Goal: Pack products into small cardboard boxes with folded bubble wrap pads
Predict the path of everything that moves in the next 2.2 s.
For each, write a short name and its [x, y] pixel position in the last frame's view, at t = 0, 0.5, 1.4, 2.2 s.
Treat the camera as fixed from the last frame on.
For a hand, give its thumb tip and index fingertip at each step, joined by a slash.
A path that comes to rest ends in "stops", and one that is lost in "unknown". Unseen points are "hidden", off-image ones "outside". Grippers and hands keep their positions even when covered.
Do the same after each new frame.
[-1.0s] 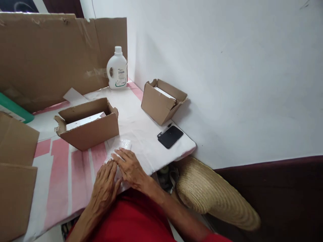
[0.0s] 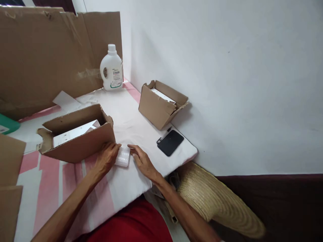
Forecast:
bubble wrap sheet: [123, 156] [122, 156] [69, 133] [74, 132]
left hand: [117, 150]/[122, 147] [120, 164]/[120, 150] [57, 170]/[47, 154] [48, 155]/[30, 145]
right hand: [134, 154]/[127, 146] [122, 170]/[121, 151] [81, 129]/[76, 126] [114, 108]/[110, 108]

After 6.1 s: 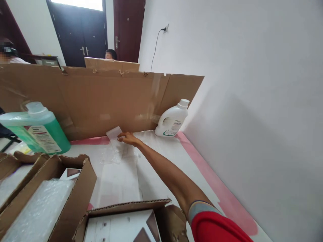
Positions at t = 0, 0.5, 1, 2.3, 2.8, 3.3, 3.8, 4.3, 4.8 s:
bubble wrap sheet: [115, 136] [176, 121] hidden hidden hidden hidden hidden outside outside
right hand: [118, 140]/[116, 138] [178, 119]/[182, 114] unknown

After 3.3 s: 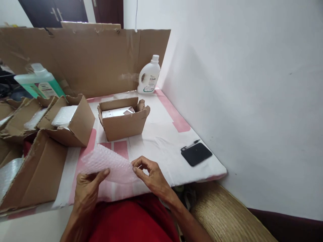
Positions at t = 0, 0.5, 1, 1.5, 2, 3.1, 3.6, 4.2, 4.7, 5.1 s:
bubble wrap sheet: [108, 165] [107, 180] [126, 168] [130, 164] [126, 169] [125, 185] [124, 172] [125, 171] [126, 168] [124, 163]
left hand: [109, 168]/[105, 172] [111, 167]/[105, 181] [112, 175]/[109, 177] [114, 165]/[115, 154] [125, 160]/[115, 145] [96, 200]/[105, 188] [105, 178]/[103, 177] [126, 187]/[127, 170] [114, 183]/[114, 169] [114, 176]/[117, 174]
right hand: [133, 168]/[133, 170] [111, 186]/[113, 181] [133, 147]/[131, 148] [112, 161]/[114, 148] [131, 151]/[136, 139] [153, 186]/[144, 178] [148, 172]/[148, 177] [117, 194]/[122, 167] [135, 179]/[140, 156] [133, 172]/[134, 152]

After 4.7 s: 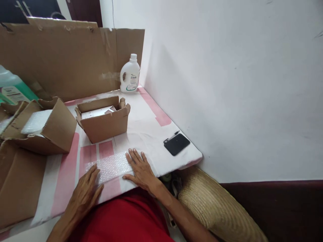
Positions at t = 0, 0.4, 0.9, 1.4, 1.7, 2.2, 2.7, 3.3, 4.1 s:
bubble wrap sheet: [112, 167] [110, 163] [117, 168] [121, 161] [121, 162] [122, 161] [123, 160] [104, 89] [95, 105]
left hand: [101, 184]/[100, 170] [100, 177]/[103, 175] [110, 182]/[107, 174] [114, 166]/[112, 163] [122, 178]/[125, 167] [124, 179]/[127, 168] [121, 169]/[123, 161] [85, 133]/[90, 132] [78, 137]/[81, 136]
right hand: [122, 176]/[125, 154] [120, 170]/[119, 150] [125, 173]/[124, 177] [129, 162]/[129, 163] [131, 161]/[130, 159] [124, 166]/[123, 151] [130, 165]/[126, 166] [113, 94]/[112, 98] [101, 99]/[99, 103]

